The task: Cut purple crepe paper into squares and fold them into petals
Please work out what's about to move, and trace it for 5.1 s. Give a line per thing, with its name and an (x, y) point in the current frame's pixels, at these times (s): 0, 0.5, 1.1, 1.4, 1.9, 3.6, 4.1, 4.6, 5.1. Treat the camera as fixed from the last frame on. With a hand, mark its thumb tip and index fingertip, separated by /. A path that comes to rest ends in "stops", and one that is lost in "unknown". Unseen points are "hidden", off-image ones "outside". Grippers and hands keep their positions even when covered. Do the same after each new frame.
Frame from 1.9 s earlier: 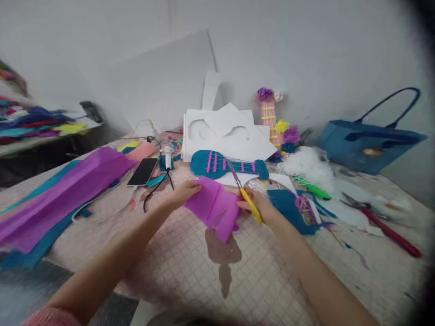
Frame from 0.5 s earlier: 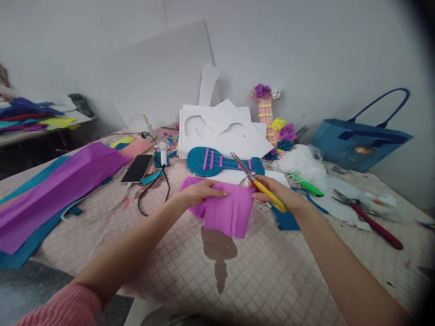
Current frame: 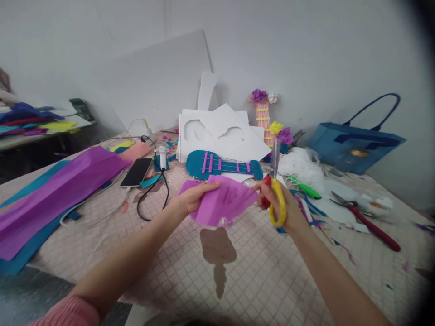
scissors with yellow and red handles: (275, 183) (264, 211) (248, 259) (247, 252) (246, 246) (241, 234) (246, 233) (247, 199) (233, 195)
purple crepe paper piece: (223, 201) (220, 202) (223, 205) (223, 206) (223, 209) (216, 217) (203, 212) (192, 210) (192, 211)
left hand: (221, 184)/(225, 189) (218, 178)/(217, 180) (221, 182)/(220, 180) (221, 185)/(220, 181) (220, 189)/(220, 186) (217, 193)/(219, 195) (207, 196)/(208, 195) (200, 196)/(199, 197) (201, 199)/(199, 197)

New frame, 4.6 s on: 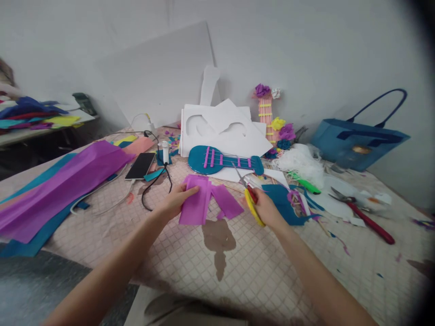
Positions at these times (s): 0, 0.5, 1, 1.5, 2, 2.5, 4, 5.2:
scissors with yellow and red handles: (247, 192) (234, 188) (255, 183) (260, 181) (251, 186) stops
purple crepe paper piece: (195, 201) (194, 201) (190, 188) stops
left hand: (202, 188)/(201, 190) (203, 191)/(201, 189) (223, 184)/(227, 186) (221, 182)/(220, 180) (226, 186)/(223, 185) (227, 188)/(225, 188) (228, 190)/(223, 191) (225, 188)/(222, 191)
right hand: (241, 200)/(246, 197) (230, 193)/(234, 190) (238, 191)/(242, 187) (243, 190)/(249, 188) (236, 193)/(241, 189) (239, 189)/(244, 191) stops

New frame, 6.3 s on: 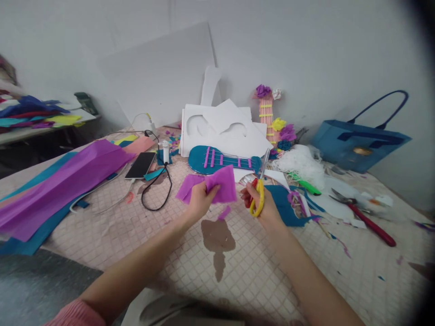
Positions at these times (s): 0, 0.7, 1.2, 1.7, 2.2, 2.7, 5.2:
scissors with yellow and red handles: (259, 184) (259, 185) (258, 187) (254, 187) (253, 187) (248, 190) (268, 183)
large purple crepe paper sheet: (63, 185) (63, 185) (63, 185) (63, 185) (63, 185) (63, 185) (220, 220)
small purple crepe paper square: (222, 185) (229, 196) (195, 164) (199, 188) (196, 182) (196, 185) (191, 185)
left hand: (222, 189)/(222, 190) (220, 194)/(229, 183) (195, 166)/(193, 168) (197, 184)/(195, 181) (193, 181)/(191, 177) (197, 196)/(201, 195) (232, 194)/(231, 198)
right hand: (247, 183)/(248, 190) (242, 191)/(245, 188) (246, 185)/(249, 189) (242, 189)/(244, 191) (241, 190)/(243, 192) (234, 195)/(242, 196) (247, 186)/(249, 184)

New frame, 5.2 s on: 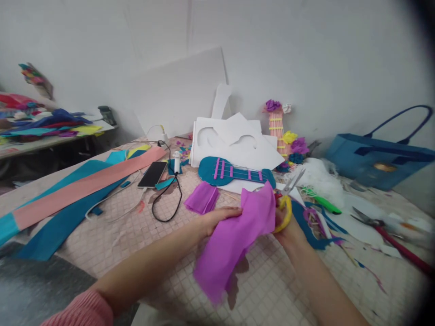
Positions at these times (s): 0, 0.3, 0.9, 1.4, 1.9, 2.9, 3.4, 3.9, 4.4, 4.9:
scissors with yellow and red handles: (284, 199) (290, 195) (284, 196) (290, 196) (318, 241) (320, 258) (308, 233) (296, 225) (291, 223) (288, 223)
large purple crepe paper sheet: (235, 237) (245, 239) (235, 225) (227, 213) (226, 243) (227, 233) (223, 240) (220, 249) stops
left hand: (245, 209)/(243, 213) (241, 203)/(240, 203) (243, 222)/(241, 215) (230, 198)/(224, 203) (224, 203)/(216, 205) (220, 262)/(222, 258) unknown
right hand: (261, 201)/(262, 198) (270, 201)/(279, 198) (264, 200)/(273, 197) (270, 197)/(279, 200) (290, 240)/(297, 240) (293, 259)/(298, 255) (296, 233)/(300, 228) (293, 227)/(296, 220) stops

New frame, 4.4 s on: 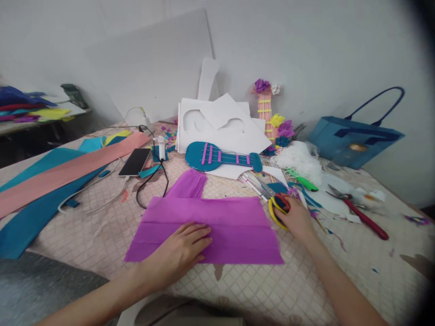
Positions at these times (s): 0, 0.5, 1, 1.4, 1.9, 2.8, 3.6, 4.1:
large purple crepe paper sheet: (207, 230) (207, 230) (207, 230) (207, 230) (207, 230) (207, 231) (202, 227) (204, 211)
left hand: (201, 254)/(213, 244) (203, 245)/(214, 239) (201, 246)/(208, 247) (200, 248)/(206, 248) (201, 235)/(203, 238) (201, 235)/(203, 237) (201, 260)/(202, 263) (198, 260)/(199, 266)
right hand: (275, 207)/(279, 197) (274, 206)/(277, 197) (274, 205)/(278, 197) (273, 206)/(277, 199) (273, 206)/(278, 198) (264, 201)/(262, 193) (236, 191)/(234, 192) (234, 166)/(233, 166)

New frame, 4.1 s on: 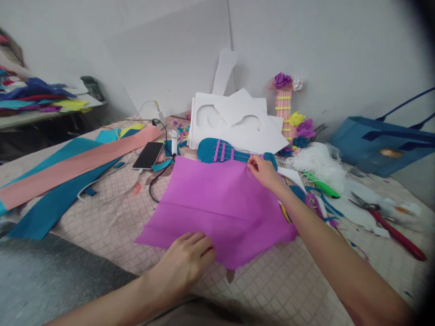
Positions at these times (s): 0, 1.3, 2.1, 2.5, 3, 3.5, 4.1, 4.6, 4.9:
large purple crepe paper sheet: (217, 210) (222, 220) (218, 226) stops
small purple crepe paper square: hidden hidden hidden hidden hidden (190, 176) (193, 169) (191, 166) (185, 181)
left hand: (210, 260)/(211, 266) (202, 259)/(207, 260) (182, 255)/(188, 253) (183, 261)/(187, 254) (175, 184)/(175, 183) (204, 170)/(205, 166) (196, 153)/(196, 151) (184, 150)/(186, 151) (176, 169)/(177, 172)
right hand: (249, 165)/(247, 165) (276, 283)/(263, 250) (282, 277)/(269, 257) (279, 278)/(268, 254) (271, 259)/(261, 242) (262, 259)/(252, 246) (259, 258)/(249, 246) (218, 199)/(222, 174) (195, 176)/(194, 180)

